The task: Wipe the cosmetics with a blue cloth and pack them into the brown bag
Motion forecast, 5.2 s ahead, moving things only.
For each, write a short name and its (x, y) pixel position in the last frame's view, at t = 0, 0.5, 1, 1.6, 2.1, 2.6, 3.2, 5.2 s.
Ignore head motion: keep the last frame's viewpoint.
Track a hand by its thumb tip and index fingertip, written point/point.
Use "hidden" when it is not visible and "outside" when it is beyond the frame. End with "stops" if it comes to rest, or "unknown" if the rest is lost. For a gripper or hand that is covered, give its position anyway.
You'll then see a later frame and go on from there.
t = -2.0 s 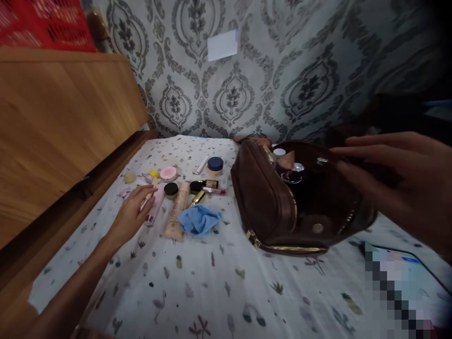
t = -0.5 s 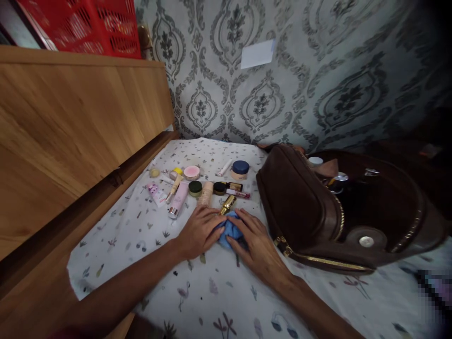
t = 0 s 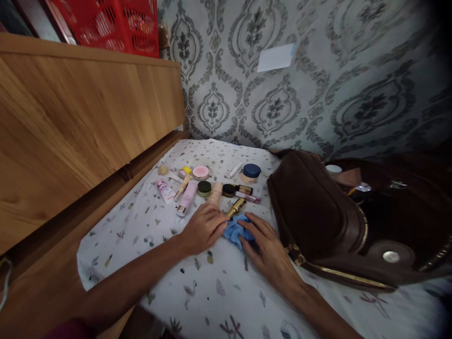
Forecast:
blue cloth: (237, 232) (235, 231) (233, 231) (234, 231) (237, 234) (237, 233) (236, 232) (275, 221)
thin beige tube with gold cap: (182, 187) (182, 187) (180, 189) (183, 196) (181, 203) (179, 211) (182, 203) (182, 203)
pale pink tube with silver cap: (187, 198) (187, 198) (187, 198) (187, 198) (187, 204) (189, 212) (192, 205) (192, 205)
left hand: (226, 224)/(233, 222) (175, 185)/(180, 174) (173, 185)/(179, 181) (180, 189)/(169, 194) (195, 196)/(196, 184) (202, 195)/(196, 187) (209, 189)/(209, 182) (374, 277)/(413, 288)
right hand: (242, 236)/(237, 222) (242, 236)/(237, 223) (242, 235)/(236, 223) (242, 235)/(236, 223) (257, 241)/(237, 224) (245, 236)/(237, 228) (246, 234)/(238, 229) (292, 221)/(334, 226)

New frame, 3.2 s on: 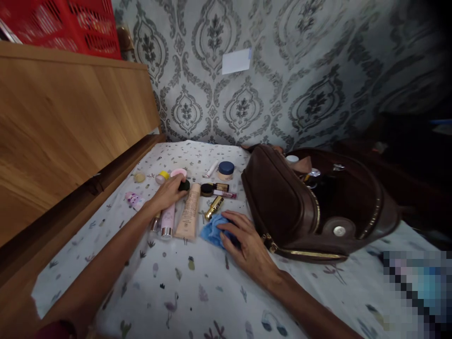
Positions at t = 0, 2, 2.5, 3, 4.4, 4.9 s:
blue cloth: (215, 231) (250, 214) (222, 224) hidden (230, 253) (195, 217)
slim gold bottle: (213, 207) (213, 207) (213, 207) hidden (222, 216) (222, 213)
left hand: (187, 191)/(187, 184) (328, 252)/(357, 255) unknown
right hand: (223, 232)/(217, 228) (262, 211)/(296, 211) (223, 235)/(216, 235) unknown

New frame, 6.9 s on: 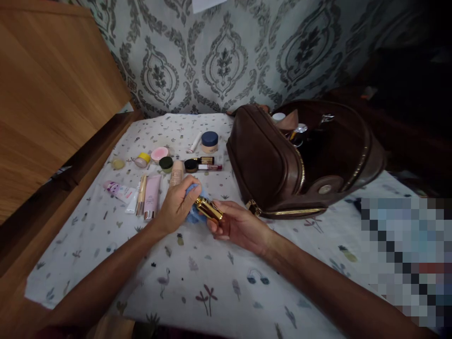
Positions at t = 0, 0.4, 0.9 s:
right hand: (212, 198)/(207, 213) (201, 213)/(206, 210) (200, 213)/(203, 211)

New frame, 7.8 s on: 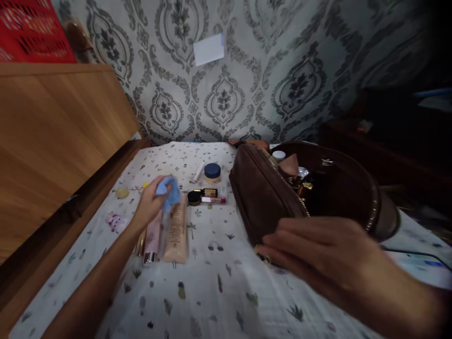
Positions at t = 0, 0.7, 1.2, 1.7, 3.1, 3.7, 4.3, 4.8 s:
blue cloth: (169, 192) (159, 175) (186, 241) (200, 247) (205, 261) (196, 272) (196, 262) (202, 259)
pink jar with rose-gold rim: hidden (165, 176) (214, 236) (214, 266) (220, 247) (211, 258) (215, 257) (219, 258)
left hand: (171, 188)/(174, 181) (164, 188)/(167, 170) (197, 234)/(193, 203) (200, 232)/(222, 237) (208, 253)/(219, 245) (205, 264)/(219, 233) (213, 274)/(218, 232) (225, 288)/(219, 230)

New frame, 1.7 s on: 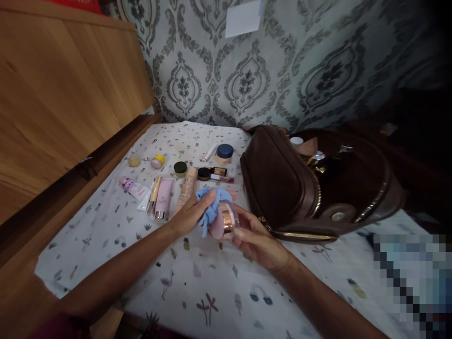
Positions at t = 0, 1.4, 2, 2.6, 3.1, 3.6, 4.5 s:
blue cloth: (212, 205) (215, 217) (207, 223) (208, 217) (212, 216) (212, 207) (222, 208)
pink jar with rose-gold rim: (224, 220) (230, 207) (221, 214) (225, 214) (228, 216) (232, 212) (242, 205)
left hand: (217, 189)/(232, 202) (221, 209)/(227, 208) (220, 214)/(229, 198) (225, 222)/(228, 198) (230, 239)/(230, 196) (228, 225)/(223, 189) (218, 225)/(233, 222)
right hand: (232, 227)/(215, 204) (226, 220)/(238, 194) (223, 230)/(226, 202) (220, 235)/(227, 195) (232, 212)/(220, 202) (242, 201)/(222, 205) (252, 197)/(232, 197)

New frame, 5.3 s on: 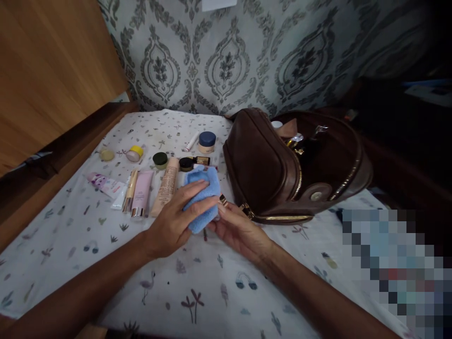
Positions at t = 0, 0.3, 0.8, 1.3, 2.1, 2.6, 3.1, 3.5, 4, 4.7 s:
blue cloth: (203, 199) (198, 202) (198, 201) (195, 213) (340, 250) (321, 254) (324, 260) (317, 262) (321, 255) (316, 253)
pink jar with rose-gold rim: (222, 203) (215, 206) (222, 200) (240, 206) (371, 144) hidden hidden hidden hidden hidden
left hand: (198, 216)/(218, 197) (218, 235)/(207, 175) (205, 220)/(215, 190) (200, 227)/(218, 191) (304, 236)/(324, 231) (299, 235)/(306, 240) (303, 239)/(309, 238) (289, 237)/(300, 238) (297, 230)/(309, 234) (296, 231)/(306, 233)
right hand: (217, 204)/(204, 200) (219, 209)/(198, 199) (220, 209)/(211, 188) (241, 245)/(228, 174) (348, 157)/(359, 152) unknown

